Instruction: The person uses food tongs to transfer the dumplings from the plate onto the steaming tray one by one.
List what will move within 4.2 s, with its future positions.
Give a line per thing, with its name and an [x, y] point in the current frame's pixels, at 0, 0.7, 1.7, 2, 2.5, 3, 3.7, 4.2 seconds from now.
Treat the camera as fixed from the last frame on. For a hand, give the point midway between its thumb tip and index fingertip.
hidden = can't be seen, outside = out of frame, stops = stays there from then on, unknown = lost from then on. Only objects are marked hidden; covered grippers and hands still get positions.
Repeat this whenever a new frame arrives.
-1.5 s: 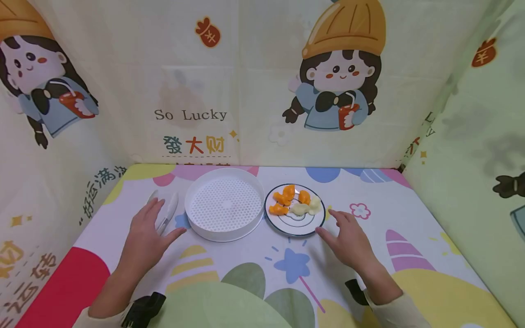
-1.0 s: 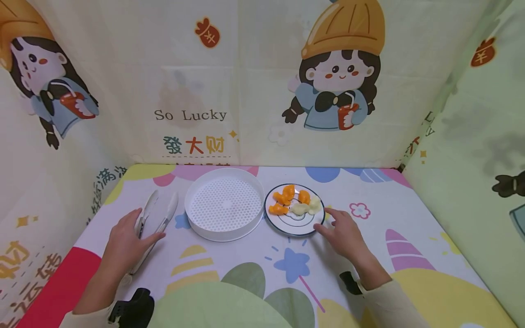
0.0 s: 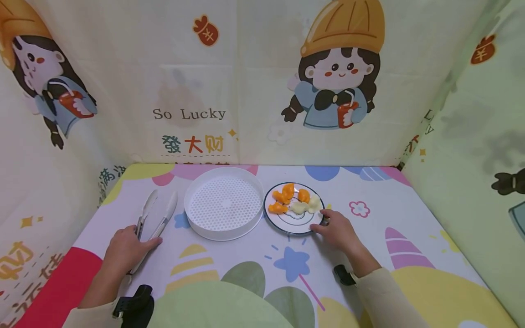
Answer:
white and metal food tongs: [151, 228] [146, 218] [179, 203] [203, 203] [232, 205] [257, 206] [264, 209] [258, 202]
pale yellow dumpling: [299, 208] [299, 208] [299, 208] [299, 208] [299, 208] [299, 208] [301, 208] [296, 196]
left hand: [143, 238] [138, 229] [170, 208] [195, 205] [229, 207] [254, 210] [262, 212] [252, 205]

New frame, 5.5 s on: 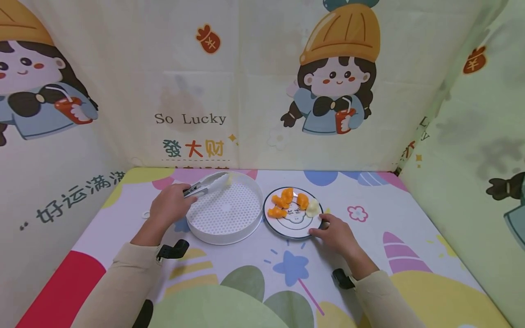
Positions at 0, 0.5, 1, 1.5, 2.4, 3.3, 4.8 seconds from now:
white and metal food tongs: [195, 190] [194, 192] [199, 191] [221, 197] [249, 215] [255, 219] [238, 198]
orange dumpling: [276, 212] [276, 212] [276, 212] [276, 212] [276, 212] [281, 217] [270, 189]
left hand: [189, 195] [186, 197] [194, 194] [216, 200] [249, 220] [254, 225] [236, 202]

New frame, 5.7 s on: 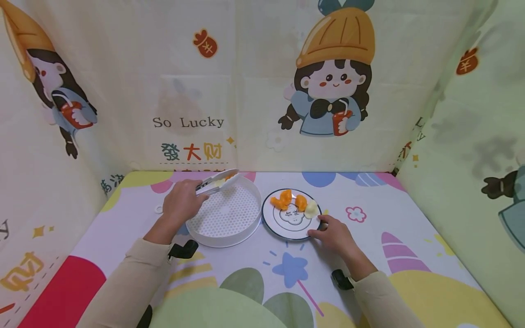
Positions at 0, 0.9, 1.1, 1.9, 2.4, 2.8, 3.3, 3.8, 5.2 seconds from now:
white and metal food tongs: [203, 188] [205, 192] [206, 193] [204, 196] [204, 198] [213, 195] [236, 203] [259, 210] [272, 209]
left hand: [201, 191] [202, 195] [202, 196] [200, 199] [201, 200] [210, 199] [236, 207] [258, 215] [274, 213]

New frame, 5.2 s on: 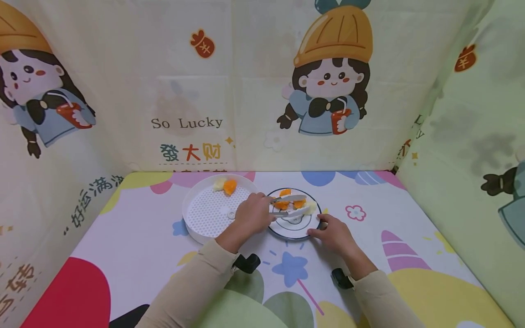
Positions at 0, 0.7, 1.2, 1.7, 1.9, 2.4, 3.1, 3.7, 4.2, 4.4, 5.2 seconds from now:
white and metal food tongs: [272, 208] [270, 209] [270, 210] [270, 209] [268, 208] [245, 199] [213, 197] [210, 202] [212, 202] [213, 202] [210, 200]
pale yellow dumpling: [310, 208] [305, 205] [304, 207] [304, 207] [303, 204] [286, 191] [247, 185] [244, 188] [244, 190] [244, 191] [240, 188]
left hand: [273, 213] [271, 213] [271, 214] [270, 214] [268, 213] [245, 204] [208, 201] [206, 205] [208, 207] [209, 207] [206, 204]

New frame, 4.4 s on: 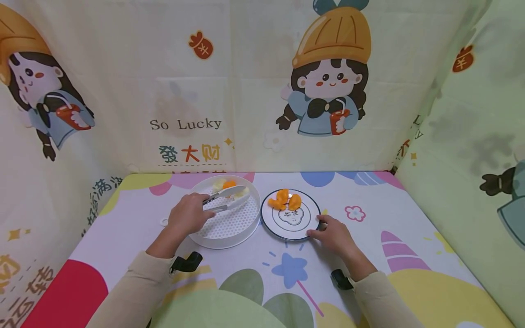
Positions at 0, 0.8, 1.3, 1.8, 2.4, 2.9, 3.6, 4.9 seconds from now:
white and metal food tongs: [212, 203] [209, 201] [207, 199] [206, 198] [230, 200] [255, 208] [264, 209] [266, 212]
left hand: [209, 208] [205, 205] [203, 203] [203, 201] [228, 204] [255, 214] [264, 214] [265, 217]

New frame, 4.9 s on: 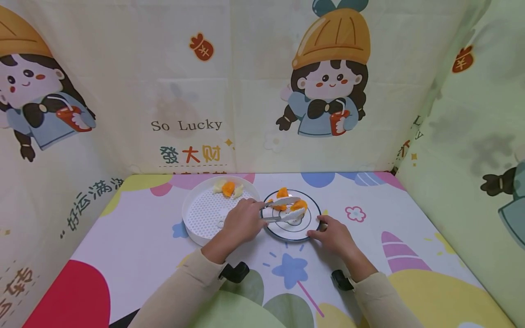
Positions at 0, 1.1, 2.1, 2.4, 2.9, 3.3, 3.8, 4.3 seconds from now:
white and metal food tongs: [267, 212] [226, 202] [215, 209] [216, 210] [217, 210] [215, 211] [217, 210] [220, 208]
orange dumpling: [299, 206] [262, 187] [249, 191] stops
left hand: [265, 218] [224, 206] [211, 213] [213, 214] [213, 215] [212, 217] [214, 214] [216, 213]

